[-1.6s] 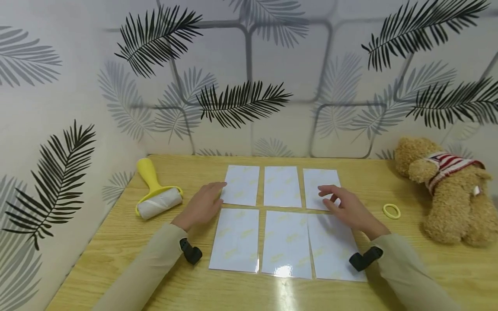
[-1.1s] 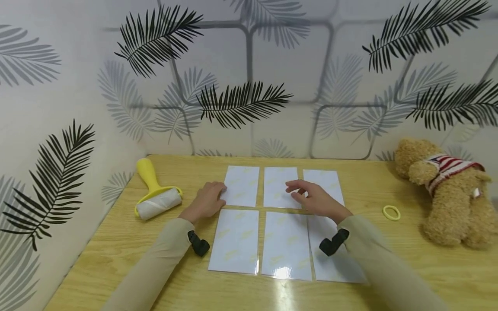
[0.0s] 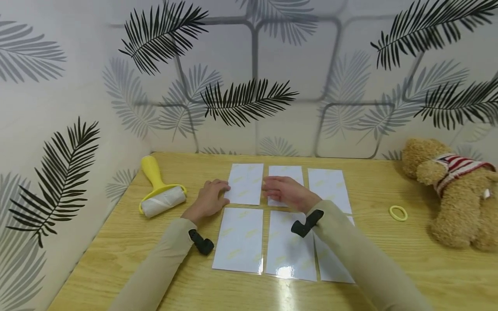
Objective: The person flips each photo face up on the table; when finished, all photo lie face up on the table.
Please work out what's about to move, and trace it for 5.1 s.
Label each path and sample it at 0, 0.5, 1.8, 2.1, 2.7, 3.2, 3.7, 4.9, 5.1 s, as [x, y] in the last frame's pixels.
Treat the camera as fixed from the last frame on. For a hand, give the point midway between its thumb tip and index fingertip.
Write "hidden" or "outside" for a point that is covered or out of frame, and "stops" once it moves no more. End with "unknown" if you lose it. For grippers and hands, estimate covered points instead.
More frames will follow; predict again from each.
potted plant photo: [244, 183] [242, 178] [236, 175] [233, 173] [238, 176] [242, 177] [245, 181] stops
left hand: [233, 191] [233, 191] [229, 171] [231, 169] [237, 176] [238, 189] [236, 193] [247, 187] [259, 187]
right hand: [265, 178] [250, 173] [236, 176] [233, 167] [238, 160] [253, 173] [258, 182] [294, 186] [296, 187]

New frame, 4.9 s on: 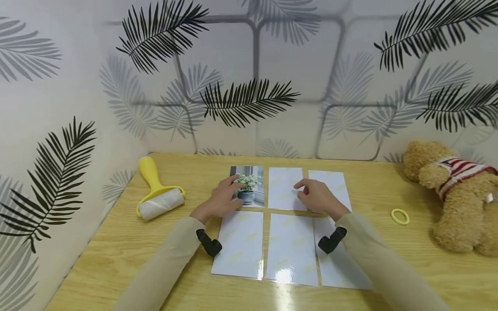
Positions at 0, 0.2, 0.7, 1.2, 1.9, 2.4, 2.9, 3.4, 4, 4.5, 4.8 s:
pink flower photo: [286, 188] [286, 188] [286, 188] [287, 187] [287, 183] [286, 176] [282, 176] [273, 173] [276, 179] [284, 178] [284, 181]
left hand: [247, 189] [260, 188] [273, 193] [273, 193] [273, 192] [268, 181] [265, 173] [265, 171] [277, 179] [280, 192] [280, 196]
right hand: [295, 188] [297, 189] [298, 188] [301, 186] [296, 180] [299, 174] [293, 179] [279, 183] [279, 167] [291, 174] [296, 177]

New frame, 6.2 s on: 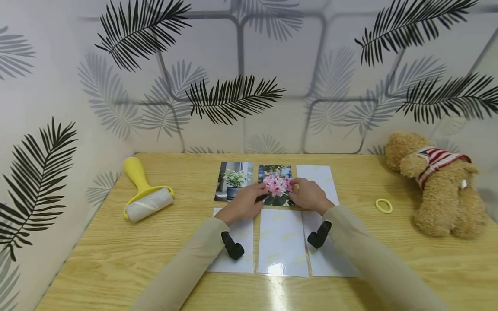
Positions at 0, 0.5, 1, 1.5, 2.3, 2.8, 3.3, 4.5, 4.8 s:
autumn leaves photo: [317, 186] [317, 186] [317, 186] [317, 186] [320, 181] [320, 174] [318, 175] [324, 179] [329, 177]
left hand: [267, 192] [270, 189] [284, 190] [303, 196] [304, 193] [301, 177] [300, 171] [321, 174] [329, 184]
right hand: [288, 186] [297, 184] [322, 180] [329, 181] [331, 172] [329, 172] [326, 175] [324, 166] [331, 163]

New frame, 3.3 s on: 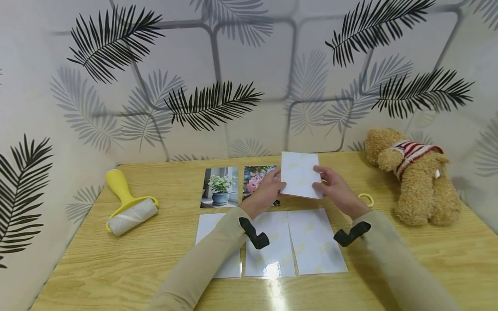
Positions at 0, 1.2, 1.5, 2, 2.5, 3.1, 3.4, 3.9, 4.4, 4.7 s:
autumn leaves photo: [300, 175] [305, 178] [310, 175] [312, 176] [310, 179] [303, 182] stops
left hand: [283, 172] [303, 174] [311, 182] [311, 193] [308, 195] [298, 196] [293, 190] [273, 198] [238, 214] [222, 234]
right hand: [309, 174] [305, 165] [312, 162] [319, 172] [316, 178] [309, 184] [305, 183] [282, 195] [257, 215] [248, 224]

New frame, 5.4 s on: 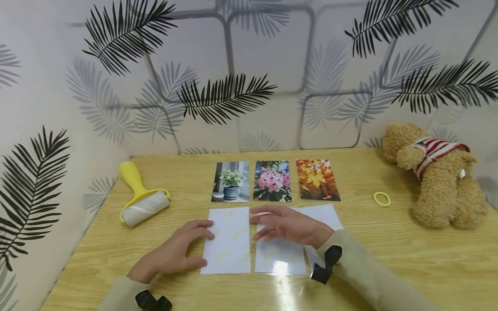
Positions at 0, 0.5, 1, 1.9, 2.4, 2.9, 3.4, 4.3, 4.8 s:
red flower photo: [227, 239] [226, 236] [227, 231] [213, 241] [210, 240] [213, 235] [218, 236] [228, 235] [228, 241]
left hand: [216, 242] [217, 241] [213, 224] [206, 213] [207, 211] [218, 216] [223, 223] [226, 233] [223, 238]
right hand: [255, 210] [239, 225] [234, 223] [234, 234] [227, 232] [229, 215] [239, 197] [238, 206] [242, 221]

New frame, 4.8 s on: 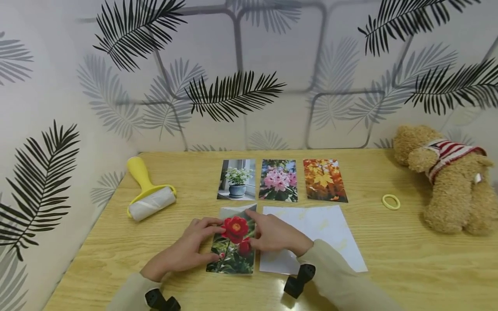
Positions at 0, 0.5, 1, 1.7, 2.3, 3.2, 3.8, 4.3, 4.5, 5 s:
white-backed photo: [285, 239] [285, 239] [285, 239] [285, 239] [285, 239] [285, 236] [285, 229] [282, 228] [281, 230] [275, 236]
white-backed photo: [335, 238] [335, 238] [335, 238] [335, 238] [343, 239] stops
left hand: [228, 236] [224, 233] [229, 228] [268, 244] [271, 247] [270, 247] [265, 219] [262, 211] [263, 211] [267, 209]
right hand: [248, 219] [243, 222] [271, 215] [298, 211] [304, 213] [292, 215] [289, 216] [289, 216] [290, 217] [282, 221]

